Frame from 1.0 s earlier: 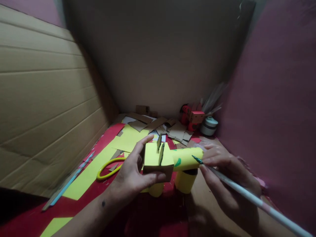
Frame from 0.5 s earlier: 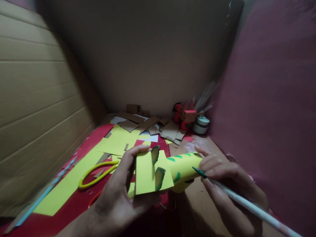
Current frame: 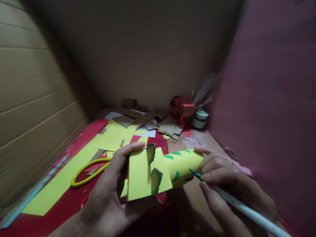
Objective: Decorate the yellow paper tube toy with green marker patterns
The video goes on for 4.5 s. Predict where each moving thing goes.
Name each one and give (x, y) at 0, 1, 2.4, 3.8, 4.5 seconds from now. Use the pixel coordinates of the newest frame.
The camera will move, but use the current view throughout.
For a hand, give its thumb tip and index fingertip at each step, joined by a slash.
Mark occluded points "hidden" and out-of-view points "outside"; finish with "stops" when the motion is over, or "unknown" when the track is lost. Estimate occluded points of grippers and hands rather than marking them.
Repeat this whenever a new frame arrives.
white paintbrush with green tip: (244, 209) (236, 206) (229, 215) (236, 211) (236, 214)
right hand: (205, 185)/(205, 188) (201, 187)/(202, 188) (195, 194)/(200, 204) (198, 183)/(201, 191) (199, 185)/(202, 193)

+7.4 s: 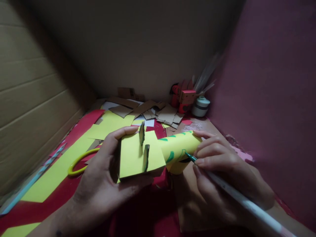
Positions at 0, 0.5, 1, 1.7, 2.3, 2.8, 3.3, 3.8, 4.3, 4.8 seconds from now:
white paintbrush with green tip: (241, 198) (237, 197) (230, 203) (227, 209) (242, 197) (239, 196) (239, 196) (238, 196) (238, 195) (236, 196)
right hand: (200, 167)/(202, 176) (195, 165)/(196, 174) (194, 171)/(191, 183) (183, 175)/(183, 189) (199, 170)/(203, 178) (198, 164)/(199, 172) (197, 170)/(201, 177) (198, 170)/(202, 179) (196, 168)/(200, 176) (198, 167)/(199, 177)

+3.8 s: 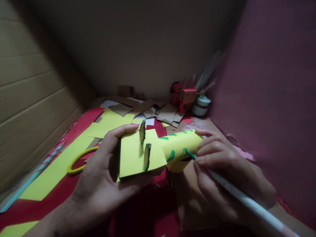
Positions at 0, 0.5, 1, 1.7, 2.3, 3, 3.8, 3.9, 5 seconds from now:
right hand: (199, 170)/(204, 178) (198, 167)/(202, 175) (200, 166)/(201, 176) (199, 169)/(202, 180) (200, 171)/(202, 179) (201, 169)/(204, 179) (200, 171)/(206, 179) (199, 172)/(204, 182) (194, 172)/(196, 183)

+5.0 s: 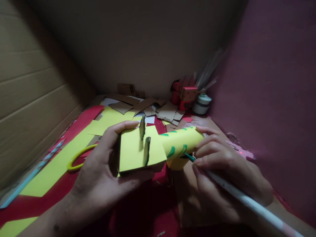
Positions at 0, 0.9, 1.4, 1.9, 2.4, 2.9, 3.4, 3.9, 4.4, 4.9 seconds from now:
white paintbrush with green tip: (241, 196) (244, 194) (236, 198) (248, 198) (243, 198) (245, 197) (241, 194) (239, 194) (236, 195) (237, 196)
left hand: (154, 169)/(140, 126) (151, 167)/(140, 126) (148, 167)/(141, 127) (152, 167)/(143, 129) (155, 170)/(139, 127) (154, 171)/(140, 127) (151, 168)/(140, 126) (154, 168)/(140, 127) (150, 168)/(139, 127) (147, 165)/(141, 126)
right hand: (194, 169)/(196, 180) (200, 168)/(206, 176) (194, 170)/(200, 186) (204, 162)/(210, 178) (196, 169)/(200, 173) (199, 168)/(201, 172) (196, 168)/(200, 173) (199, 167)/(201, 172) (201, 169)/(197, 179) (201, 170)/(200, 174)

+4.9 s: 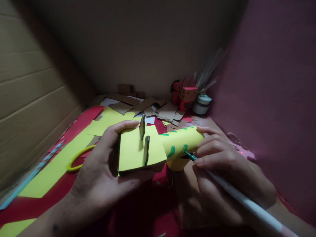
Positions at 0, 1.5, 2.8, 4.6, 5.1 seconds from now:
white paintbrush with green tip: (239, 197) (233, 200) (232, 199) (230, 198) (226, 200)
left hand: (147, 166)/(141, 126) (151, 161)/(139, 128) (151, 164)/(139, 127) (148, 159)/(139, 126) (146, 163)/(139, 125)
right hand: (201, 170)/(201, 175) (196, 171)/(199, 182) (197, 168)/(197, 177) (194, 169)/(196, 178) (193, 172)/(192, 180)

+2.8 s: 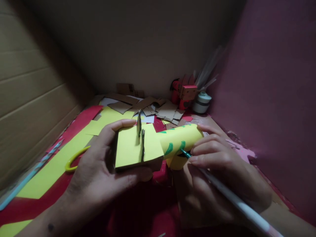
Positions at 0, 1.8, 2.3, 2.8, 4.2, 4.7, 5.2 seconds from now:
white paintbrush with green tip: (233, 198) (230, 197) (227, 199) (228, 199) (242, 188) (239, 187) (236, 186)
right hand: (197, 167)/(196, 176) (194, 168)/(196, 177) (192, 171)/(192, 180) (193, 168)/(192, 176) (200, 160)/(199, 150) unknown

